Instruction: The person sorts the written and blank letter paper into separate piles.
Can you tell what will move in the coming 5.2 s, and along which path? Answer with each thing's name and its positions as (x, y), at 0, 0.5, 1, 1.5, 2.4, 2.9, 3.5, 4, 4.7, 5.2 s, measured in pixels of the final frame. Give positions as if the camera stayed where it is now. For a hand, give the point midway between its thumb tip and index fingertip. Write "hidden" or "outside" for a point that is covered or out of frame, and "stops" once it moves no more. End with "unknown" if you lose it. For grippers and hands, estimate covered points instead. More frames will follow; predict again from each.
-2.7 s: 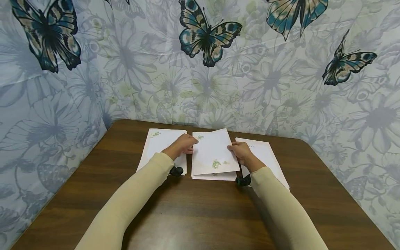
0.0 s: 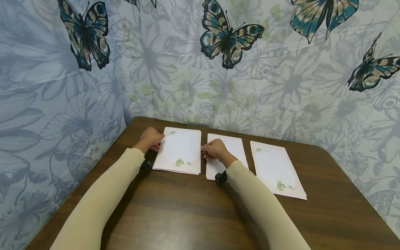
written floral letter sheet: (226, 156) (226, 156) (226, 156) (228, 157) (226, 155) (224, 155) (235, 153) (254, 155) (273, 160) (276, 164)
left hand: (161, 137) (181, 133) (206, 138) (209, 139) (207, 136) (207, 136) (215, 137) (236, 143) (253, 149) (257, 154)
right hand: (201, 150) (228, 148) (248, 150) (244, 150) (248, 148) (242, 148) (253, 141) (272, 146) (292, 154) (293, 161)

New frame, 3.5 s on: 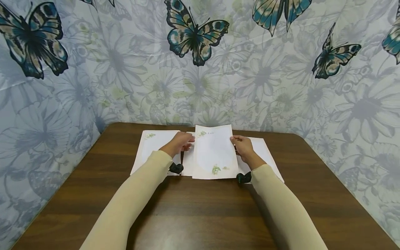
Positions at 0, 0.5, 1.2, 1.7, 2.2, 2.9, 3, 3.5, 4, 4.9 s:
written floral letter sheet: (214, 151) (232, 151) (251, 153) (255, 157) (254, 159) stops
blank floral letter sheet: (201, 154) (201, 154) (201, 154) (201, 154) (201, 154) (201, 154) (201, 154) (203, 153) (204, 152) (201, 144)
left hand: (193, 137) (214, 141) (231, 145) (235, 149) (235, 150) (216, 140) (205, 138) (187, 137) (186, 136) (186, 133)
right hand: (231, 137) (249, 140) (268, 146) (270, 152) (272, 149) (243, 142) (235, 143) (217, 152) (216, 151) unknown

